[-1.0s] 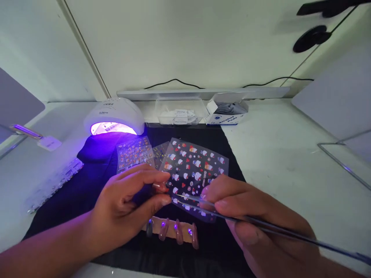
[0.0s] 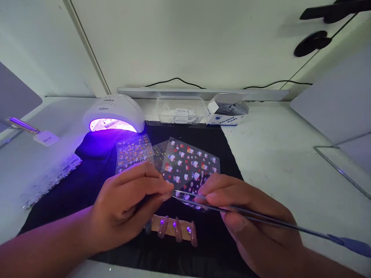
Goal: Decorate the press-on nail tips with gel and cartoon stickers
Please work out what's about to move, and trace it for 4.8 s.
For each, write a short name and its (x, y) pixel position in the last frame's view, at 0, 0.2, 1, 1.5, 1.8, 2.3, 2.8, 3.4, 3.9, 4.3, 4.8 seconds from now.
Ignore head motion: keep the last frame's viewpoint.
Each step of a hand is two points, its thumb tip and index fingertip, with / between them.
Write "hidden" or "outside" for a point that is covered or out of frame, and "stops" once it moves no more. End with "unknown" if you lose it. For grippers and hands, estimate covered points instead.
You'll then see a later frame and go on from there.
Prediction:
blue tweezers: (270, 221) (268, 216) (268, 230) (272, 227) (272, 227) (266, 227) (264, 226) stops
cartoon sticker sheet: (190, 171) (190, 171) (198, 172) (191, 176) (194, 173) (191, 178) (189, 183) (188, 186) stops
left hand: (163, 188)/(175, 191) (163, 191)/(177, 196) (167, 194)/(184, 177) (166, 197)/(183, 187) (163, 188)/(175, 176) (164, 190)/(174, 186) (168, 197)/(172, 195) (169, 200)/(173, 200) (169, 201)/(172, 201) (169, 200)/(173, 199) (171, 200)/(175, 198)
right hand: (217, 212)/(206, 202) (223, 212)/(208, 203) (231, 233)/(218, 216) (237, 235)/(219, 216) (236, 231)/(215, 215) (217, 228)/(206, 213) (217, 224)/(201, 212) (224, 229)/(204, 216) (223, 226)/(202, 216) (228, 230)/(205, 217) (222, 223)/(203, 214)

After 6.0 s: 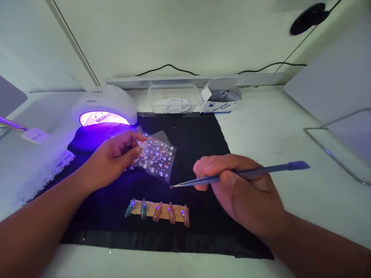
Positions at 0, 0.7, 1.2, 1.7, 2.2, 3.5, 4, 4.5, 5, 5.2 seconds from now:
blue tweezers: (241, 175) (230, 165) (227, 172) (224, 175) (216, 169) (180, 146) (179, 147) (180, 148) (178, 146) (176, 145)
wooden holder with press-on nail tips: (158, 211) (158, 211) (156, 212) (159, 216) (164, 209) stops
left hand: (142, 148)/(146, 141) (113, 207)/(125, 183) (131, 211)/(131, 200) (141, 190)/(148, 187) (142, 183)/(155, 173) (151, 185)/(146, 181) (149, 181)/(149, 182) (146, 182)/(149, 178) (141, 183)/(148, 175) (144, 184)/(148, 178)
right hand: (220, 171)/(208, 172) (210, 164)/(205, 165) (205, 175)/(201, 175) (204, 178)/(198, 180) (194, 169)/(193, 174) (164, 149)/(165, 152) (163, 150)/(163, 153) stops

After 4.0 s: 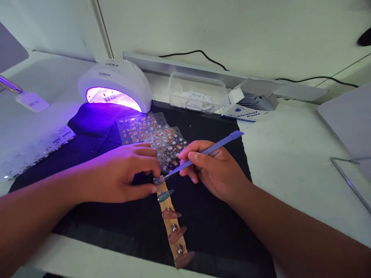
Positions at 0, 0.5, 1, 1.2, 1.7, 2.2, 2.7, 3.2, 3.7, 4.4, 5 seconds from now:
blue tweezers: (203, 154) (204, 156) (201, 153) (200, 152) (198, 152) (199, 152) (200, 151) (241, 153) (303, 264) (226, 194) (216, 193)
left hand: (157, 184)/(156, 184) (153, 185)/(157, 181) (147, 184)/(156, 177) (150, 185)/(155, 179) (151, 185)/(155, 180) (150, 186)/(155, 180) (149, 184)/(154, 178) (139, 165)/(149, 161) (142, 160)/(147, 156) (146, 158)/(144, 155) (147, 161)/(143, 158)
right hand: (182, 154)/(181, 157) (181, 157)/(181, 159) (182, 154)/(181, 157) (180, 155)/(180, 157) (179, 155)/(179, 157) (179, 155)/(179, 157) (183, 151)/(184, 153) (214, 149)/(205, 151) (222, 205)/(215, 198) (216, 174)/(211, 172) (217, 174)/(213, 179)

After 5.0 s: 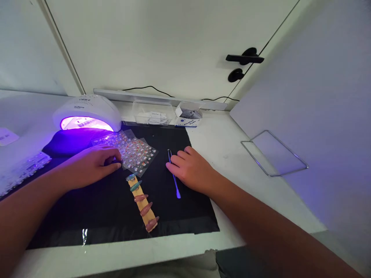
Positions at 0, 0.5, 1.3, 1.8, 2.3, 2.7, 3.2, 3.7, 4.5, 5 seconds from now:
left hand: (121, 164)/(119, 165) (122, 164)/(119, 165) (118, 164)/(118, 165) (119, 160)/(118, 163) (123, 158)/(123, 162) (122, 159)/(122, 161) (120, 156)/(116, 162) (121, 157)/(106, 166) (124, 158)/(114, 167) (122, 158)/(115, 167)
right hand: (173, 163)/(173, 168) (173, 167)/(171, 169) (183, 162)/(174, 162) (191, 154)/(183, 152) (193, 153)/(186, 149) (194, 152)/(187, 149) (198, 145)/(192, 141) (204, 111)/(207, 105) (200, 114)/(203, 108) unknown

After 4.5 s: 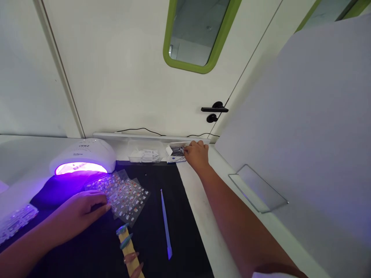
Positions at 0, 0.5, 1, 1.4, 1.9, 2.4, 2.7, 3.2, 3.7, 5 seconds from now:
white alcohol pad packet: hidden hidden hidden hidden (185, 149) (158, 233) (151, 256) (146, 265) outside (144, 273)
left hand: (111, 203)/(99, 215) (109, 204)/(101, 214) (110, 205)/(101, 215) (109, 205)/(101, 214) (109, 203)/(99, 214) (116, 221)/(122, 218) (145, 237)/(140, 249) (144, 237)/(136, 255) (141, 250)/(126, 276) (140, 249)/(131, 274)

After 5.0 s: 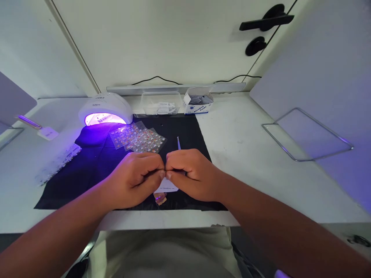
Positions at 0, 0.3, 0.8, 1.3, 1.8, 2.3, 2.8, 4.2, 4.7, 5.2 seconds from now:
white alcohol pad packet: (166, 185) (164, 190) (167, 189) (186, 170) (199, 127) (186, 131) (176, 148) (170, 155) (168, 155) (167, 157)
left hand: (162, 170)/(155, 183) (160, 174)/(149, 187) (152, 165)/(141, 181) (140, 142)/(136, 157) (154, 100)/(149, 110) (158, 86)/(155, 82) (162, 151)/(170, 145) (150, 156)/(167, 155) (152, 157)/(168, 153) (151, 159)/(164, 162)
right hand: (167, 171)/(178, 182) (166, 174)/(179, 188) (173, 190)/(176, 206) (201, 166)/(194, 172) (210, 118)/(208, 132) (197, 126)/(192, 136) (189, 142)/(176, 145) (177, 152)/(165, 152) (176, 154)/(164, 155) (173, 157)/(164, 156)

